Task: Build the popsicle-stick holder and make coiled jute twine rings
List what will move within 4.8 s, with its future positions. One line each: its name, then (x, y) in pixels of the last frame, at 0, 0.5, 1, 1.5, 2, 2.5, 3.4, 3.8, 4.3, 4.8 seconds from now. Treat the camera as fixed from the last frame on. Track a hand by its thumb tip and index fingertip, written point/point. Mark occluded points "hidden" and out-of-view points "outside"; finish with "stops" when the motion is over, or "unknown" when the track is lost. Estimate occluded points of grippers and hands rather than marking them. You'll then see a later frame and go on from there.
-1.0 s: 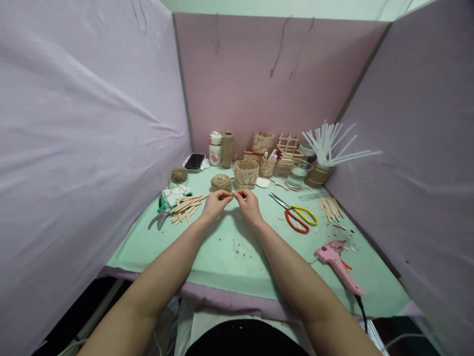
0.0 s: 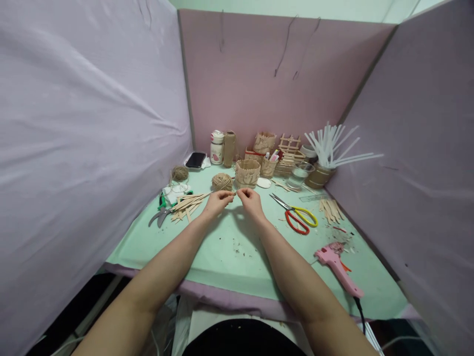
jute twine strand: (236, 193) (236, 191) (236, 193) (233, 193) (233, 192) (229, 185) (238, 231) (237, 205) (229, 193) (231, 191)
left hand: (235, 197)/(235, 196) (233, 195)/(236, 193) (235, 196)/(236, 195) (232, 195)/(235, 193) (232, 193)/(233, 194) (228, 187)/(230, 187) (235, 254)/(242, 254) (237, 252)/(243, 250) (230, 222)/(233, 225) (207, 182)/(203, 174)
right hand: (238, 190)/(238, 194) (239, 192)/(238, 195) (239, 193)/(237, 195) (236, 194)/(236, 195) (237, 192)/(236, 192) (223, 189)/(220, 187) (218, 182)/(224, 185) (214, 155)/(214, 164) (226, 124)/(223, 132) (240, 152)/(240, 160)

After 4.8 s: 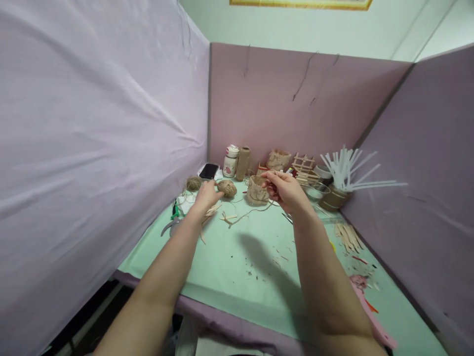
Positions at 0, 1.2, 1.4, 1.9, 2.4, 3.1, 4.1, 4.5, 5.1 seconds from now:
large jute twine ball: (227, 189) (247, 200) (250, 202) (249, 206) (236, 197) (244, 200) (253, 206) (252, 205) (260, 197)
jute twine strand: (252, 209) (252, 228) (256, 229) (252, 229) (267, 220) (271, 222) (263, 240) stops
left hand: (222, 195)/(219, 186) (255, 209)/(248, 192) (255, 213)/(251, 195) (250, 205)/(247, 194) (234, 188)/(242, 192) (248, 201)/(240, 187) (245, 209)/(246, 206) (245, 206)/(245, 206) unknown
right hand: (264, 171)/(262, 177) (259, 207)/(258, 207) (263, 209)/(261, 209) (267, 211)/(266, 215) (282, 204)/(281, 209) (269, 204)/(270, 200) (257, 215)/(256, 202) (259, 213)/(259, 201) (269, 199)/(273, 195)

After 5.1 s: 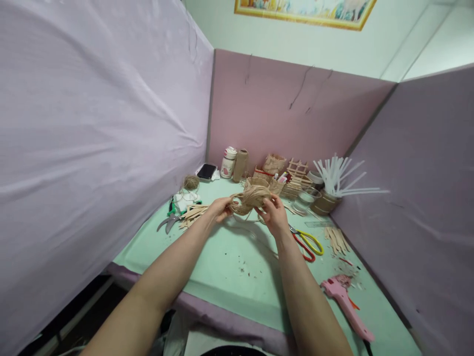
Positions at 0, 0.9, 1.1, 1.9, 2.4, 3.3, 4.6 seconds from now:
large jute twine ball: (256, 197) (231, 181) (225, 178) (234, 181) stops
loose coil of jute twine: hidden (243, 218) (244, 212) (238, 205) (234, 201) stops
jute twine strand: (263, 235) (263, 235) (263, 235) (263, 235) (237, 215) (259, 210) (259, 214)

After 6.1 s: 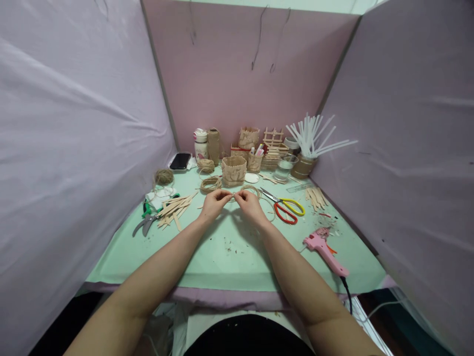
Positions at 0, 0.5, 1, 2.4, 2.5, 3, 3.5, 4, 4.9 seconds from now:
left hand: (233, 195)/(231, 195) (232, 197)/(231, 195) (231, 195)/(230, 189) (230, 194)/(227, 187) (230, 194)/(228, 187) (231, 196)/(233, 186) (234, 196)/(229, 186) (234, 193)/(227, 193) (234, 197)/(234, 197)

